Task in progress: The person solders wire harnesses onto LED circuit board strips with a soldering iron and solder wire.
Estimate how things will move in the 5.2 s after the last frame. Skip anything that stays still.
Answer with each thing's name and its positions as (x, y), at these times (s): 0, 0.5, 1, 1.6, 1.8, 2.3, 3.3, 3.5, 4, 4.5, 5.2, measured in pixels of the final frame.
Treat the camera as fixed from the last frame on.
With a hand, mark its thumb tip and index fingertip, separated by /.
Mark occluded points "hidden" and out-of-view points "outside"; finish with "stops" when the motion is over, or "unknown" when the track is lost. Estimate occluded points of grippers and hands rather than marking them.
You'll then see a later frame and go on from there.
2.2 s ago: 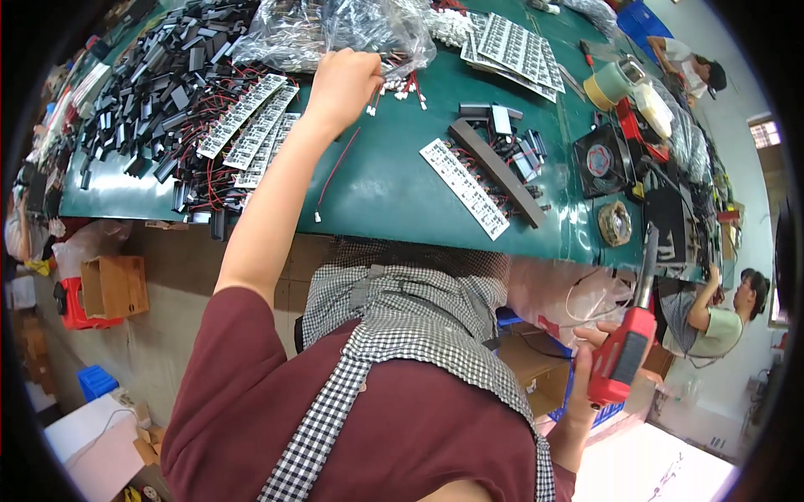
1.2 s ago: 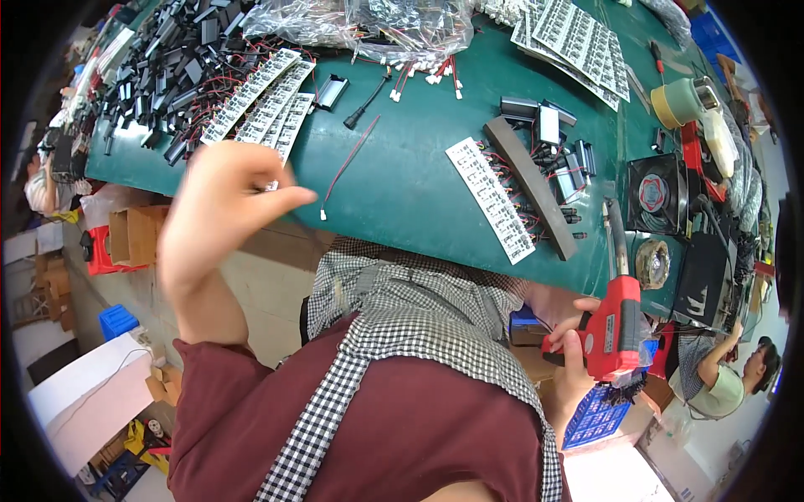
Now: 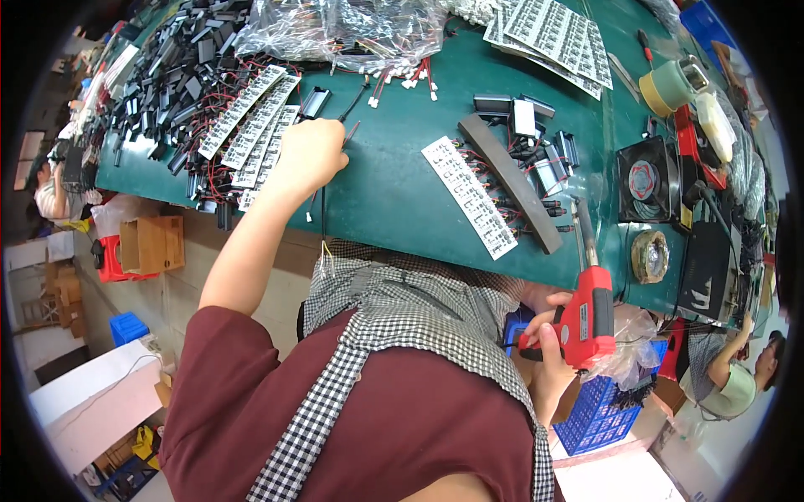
red soldering gun: (587, 311) (594, 321) (603, 319) (594, 320) (580, 260) (560, 252) (552, 237) (548, 230) (530, 250) (515, 247) (516, 256)
black cable with colored leads: (323, 198) (364, 158) (395, 152) (409, 213) (417, 246) (459, 252) (450, 238) (438, 229) (357, 175) (357, 184) (357, 184)
thin red wire with white plug: (330, 163) (378, 123) (433, 84) (397, 102) stops
left hand: (337, 157)/(325, 147) (387, 105)/(382, 100) (421, 103)/(411, 96) (444, 178)/(435, 175) (459, 263)/(450, 252) (466, 269)/(471, 249) (464, 245)/(463, 246) (447, 233)/(447, 232) (412, 172)/(418, 161) (409, 178)/(420, 164) (412, 180)/(416, 168)
right hand: (542, 321)/(558, 295) (546, 332)/(565, 306) (557, 324)/(574, 300) (530, 321)/(557, 291) (495, 274)/(554, 235) (488, 259)/(585, 217) (483, 247)/(510, 222) (471, 247)/(515, 199) (495, 287)/(504, 239) (482, 265)/(485, 256) (476, 273)/(486, 254)

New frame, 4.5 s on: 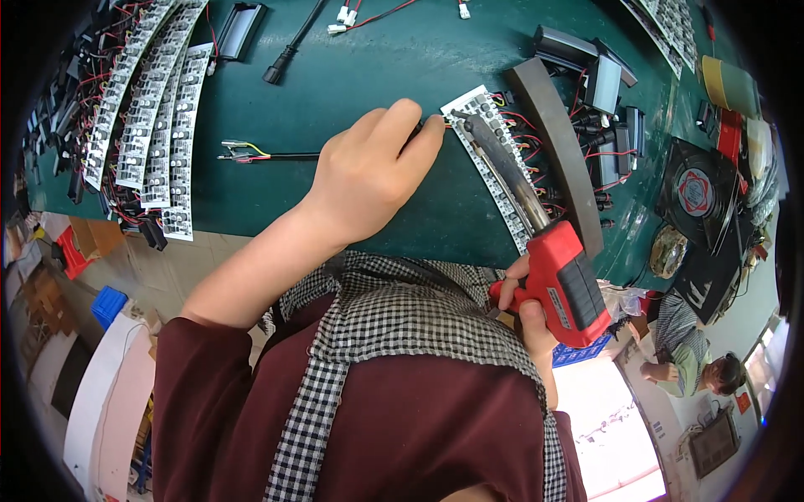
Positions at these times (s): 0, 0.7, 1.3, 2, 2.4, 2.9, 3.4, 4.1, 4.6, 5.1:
red soldering gun: (562, 274) (557, 278) (566, 283) (558, 283) (549, 274) (543, 276) (556, 293) (542, 279) (546, 292) (535, 278)
left hand: (413, 138)/(433, 121) (419, 145)/(427, 129) (416, 146)/(436, 119) (421, 147)/(429, 128) (423, 146)/(429, 132) (425, 144)/(436, 127) (426, 145)/(428, 135) stops
right hand: (523, 306)/(516, 261) (509, 301)/(515, 254) (504, 312)/(521, 259) (522, 314)/(519, 257) (489, 301)/(512, 256) (497, 299)/(514, 258) (516, 317)/(517, 257) (495, 292)/(510, 264) (488, 304)/(529, 251) (480, 299)/(507, 255)

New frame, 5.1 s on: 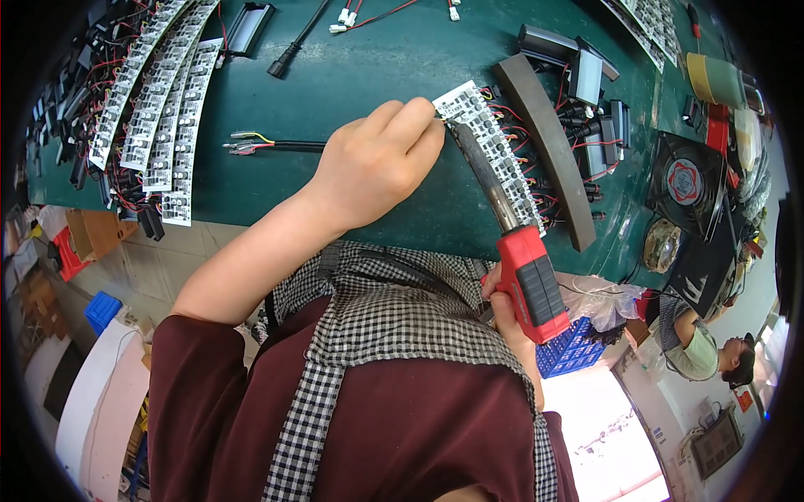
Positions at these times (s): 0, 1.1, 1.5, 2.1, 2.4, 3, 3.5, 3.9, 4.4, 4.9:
red soldering gun: (529, 274) (539, 274) (536, 271) (542, 276) (543, 277) (531, 263) (555, 288) (561, 293) stops
black cable with colored leads: (329, 147) (336, 157) (340, 159) (340, 158) (340, 159) (341, 155) (338, 161) (347, 157) stops
left hand: (420, 143)/(424, 130) (432, 128)/(428, 123) (437, 131)/(431, 125) (437, 129)/(429, 124) (436, 129)/(430, 122) (438, 127)/(430, 122) (433, 130)/(431, 122) (425, 81)/(417, 78) outside outside
right hand: (475, 296)/(500, 252) (488, 297)/(505, 252) (487, 292)/(502, 253) (494, 296)/(512, 248) (512, 301)/(507, 255) (487, 287)/(493, 253) (524, 307)/(521, 263) (531, 313)/(531, 267) stops

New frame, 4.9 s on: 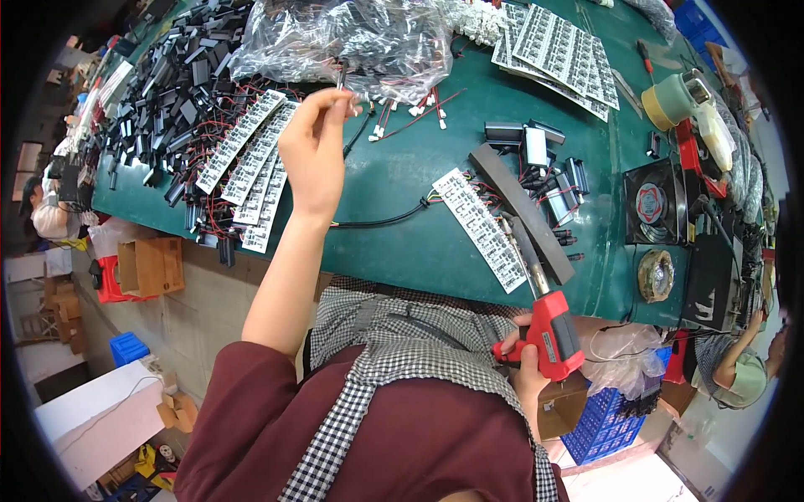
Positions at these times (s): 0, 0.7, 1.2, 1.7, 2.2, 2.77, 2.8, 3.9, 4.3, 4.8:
red soldering gun: (553, 329) (560, 336) (565, 342) (565, 306) (568, 294) (560, 284) (559, 284) (535, 304) stops
black cable with colored leads: (342, 78) (384, 126) (371, 135) (443, 292) (473, 304) (469, 293) (468, 293) (373, 227) stops
left hand: (341, 99)/(349, 94) (374, 159)/(368, 141) (426, 107)/(417, 102) (468, 298)/(470, 295) (477, 316)/(493, 297) (484, 304)/(483, 297) (483, 302)/(481, 296) (431, 224)/(437, 209) stops
right hand: (525, 345)/(530, 313) (531, 352)/(541, 316) (536, 354)/(548, 320) (494, 325)/(525, 292) (509, 309)/(535, 282) (501, 301)/(522, 278) (500, 300)/(521, 277) (502, 324)/(507, 299) (500, 324)/(503, 306) (496, 327)/(503, 310)

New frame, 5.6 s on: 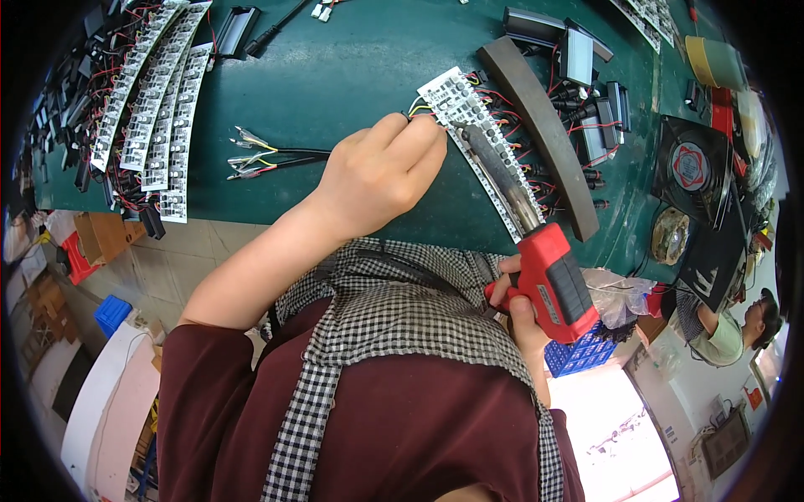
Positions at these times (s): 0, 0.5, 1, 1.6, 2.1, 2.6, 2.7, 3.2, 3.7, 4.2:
right hand: (506, 301)/(520, 252) (497, 291)/(502, 264) (502, 296)/(507, 264) (504, 312)/(528, 252) (509, 301)/(512, 261) (480, 287)/(518, 245) (504, 302)/(514, 257) (511, 298)/(508, 268) (512, 305)/(515, 259) (506, 311)/(517, 261)

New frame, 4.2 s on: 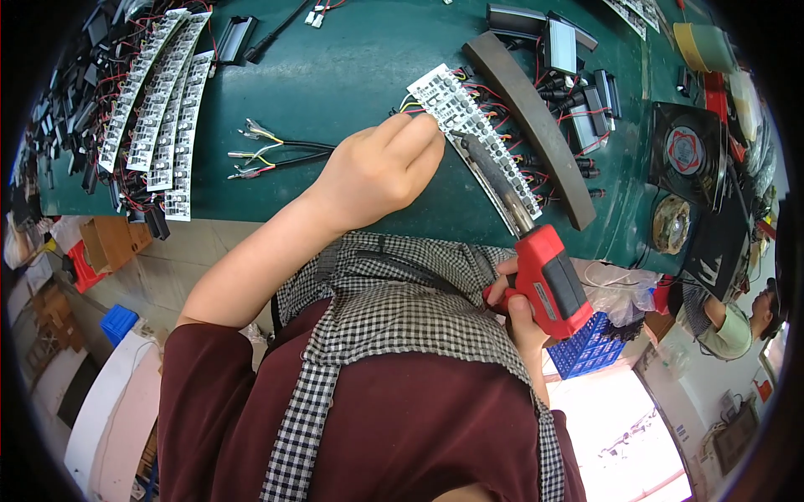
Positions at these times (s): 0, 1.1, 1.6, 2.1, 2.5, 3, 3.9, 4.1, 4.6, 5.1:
red soldering gun: (549, 272) (548, 270) (605, 356) (709, 237) (729, 274) (693, 325) (665, 332) (666, 333) (696, 278) (699, 254)
black cable with colored leads: (329, 156) (328, 155) (296, 153) (292, 144) (293, 144) (294, 145) (297, 139) (302, 140) (300, 143) (293, 151)
left hand: (419, 155)/(429, 139) (418, 152)/(432, 132) (406, 137)/(420, 128) (403, 120)/(416, 112) (406, 123)/(421, 118) (404, 122)/(416, 116) (397, 115)/(409, 109) (402, 117)/(413, 112) (406, 122)/(416, 115) (406, 128)/(414, 120)
right hand: (505, 302)/(515, 254) (509, 300)/(508, 258) (572, 349)/(611, 314) (706, 252)/(722, 227) (718, 274)/(721, 263) (691, 341)/(697, 303) (656, 345)/(671, 327) (656, 349)/(671, 330) (703, 287)/(705, 264) (712, 241)/(701, 229)

